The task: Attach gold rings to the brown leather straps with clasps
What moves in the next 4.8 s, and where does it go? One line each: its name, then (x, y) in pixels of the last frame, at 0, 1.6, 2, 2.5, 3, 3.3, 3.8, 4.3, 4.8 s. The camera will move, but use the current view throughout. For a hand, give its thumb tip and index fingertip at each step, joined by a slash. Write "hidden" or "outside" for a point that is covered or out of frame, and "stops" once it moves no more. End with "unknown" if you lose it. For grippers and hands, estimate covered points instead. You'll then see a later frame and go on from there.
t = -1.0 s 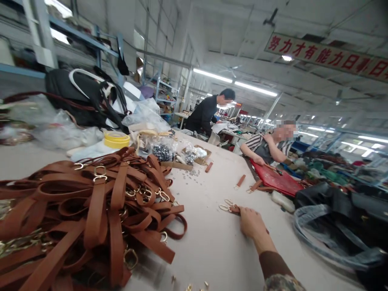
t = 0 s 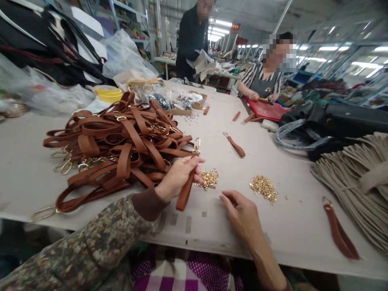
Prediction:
brown leather strap with gold clasp: (189, 179) (198, 188) (209, 203) (212, 201) (222, 204) (225, 206) (225, 214) (222, 213) (222, 209)
left hand: (203, 159)/(204, 165) (212, 181)/(213, 181) (223, 195)/(227, 198) (221, 200)/(227, 203) (228, 202)/(235, 198) (238, 195)/(241, 197) (242, 206)/(238, 205) (237, 204)/(238, 206) (235, 202)/(240, 204)

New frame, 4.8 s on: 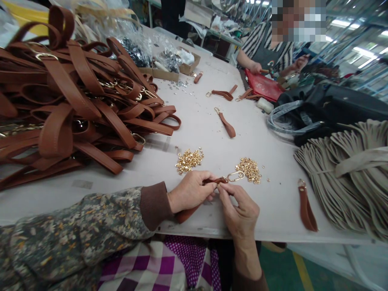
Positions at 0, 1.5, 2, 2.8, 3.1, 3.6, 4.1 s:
brown leather strap with gold clasp: (203, 194) (297, 212) (300, 205) stops
brown leather strap with gold clasp: (226, 124) (226, 124) (226, 123) (163, 160) (160, 167) (173, 177) (187, 189)
left hand: (218, 186)/(223, 188) (212, 179)/(212, 172) (216, 178)/(212, 177) (170, 133)/(178, 139) (177, 150)/(182, 155) (189, 174)/(197, 176) (199, 189)/(209, 190)
right hand: (223, 191)/(219, 186) (304, 189)/(303, 194) (228, 132)/(231, 124) (195, 192)/(192, 185) (185, 183)/(183, 182) (198, 181)/(197, 184) (204, 188)/(204, 185)

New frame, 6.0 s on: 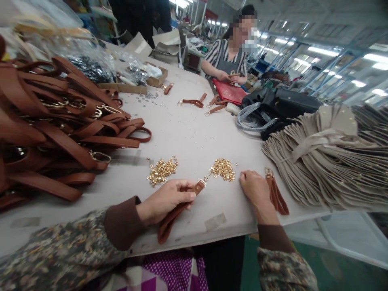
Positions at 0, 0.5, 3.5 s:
brown leather strap with gold clasp: (179, 209) (188, 199) (269, 181)
left hand: (199, 198)/(199, 196) (192, 191)/(196, 192) (187, 183)/(189, 167)
right hand: (244, 174)/(241, 176) (205, 196)/(206, 191) (178, 184)/(175, 187)

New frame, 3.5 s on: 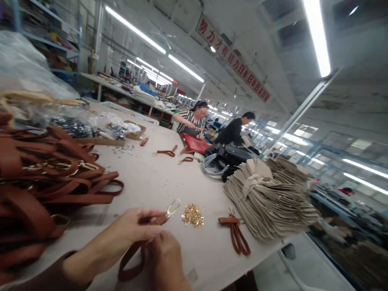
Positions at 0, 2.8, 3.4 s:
brown leather strap with gold clasp: (141, 238) hidden (146, 257)
right hand: (154, 240)/(151, 244) (197, 230)/(192, 233) (192, 227)/(191, 228)

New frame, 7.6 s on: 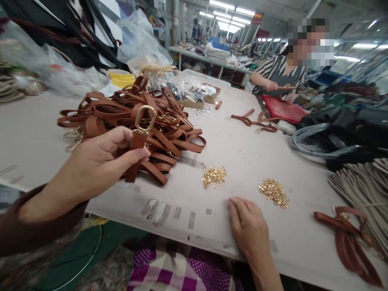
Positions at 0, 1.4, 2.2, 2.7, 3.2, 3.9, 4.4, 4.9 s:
brown leather strap with gold clasp: (137, 150) (218, 212) (224, 210) (223, 215) (226, 210) (233, 205) (273, 215) (328, 227)
left hand: (149, 154)/(144, 153) (231, 212)/(240, 217) (249, 200)/(255, 204) (249, 206)/(247, 206) (242, 204)/(246, 207) (247, 207)/(250, 210) (196, 174)/(202, 171) (166, 149)/(170, 144)
right hand: (229, 206)/(228, 201) (235, 212)/(234, 215) (275, 203)/(271, 198) (271, 198)/(268, 197) (249, 210)/(246, 206) (250, 204)/(241, 204) unknown

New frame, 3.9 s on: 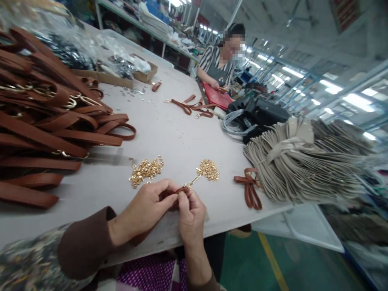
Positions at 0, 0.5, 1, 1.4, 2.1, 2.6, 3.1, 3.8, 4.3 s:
brown leather strap with gold clasp: (167, 198) (202, 194) (236, 190) stops
brown leather strap with gold clasp: hidden hidden (27, 156) (0, 173) outside (97, 247) (119, 250) (125, 246) (128, 242)
left hand: (178, 196)/(182, 197) (98, 179)/(107, 173) (41, 149)/(50, 140) (27, 175)/(41, 172) outside/(49, 283) (104, 263)/(91, 250) (129, 247)/(133, 245) (140, 242)/(161, 218) (138, 240)/(158, 227)

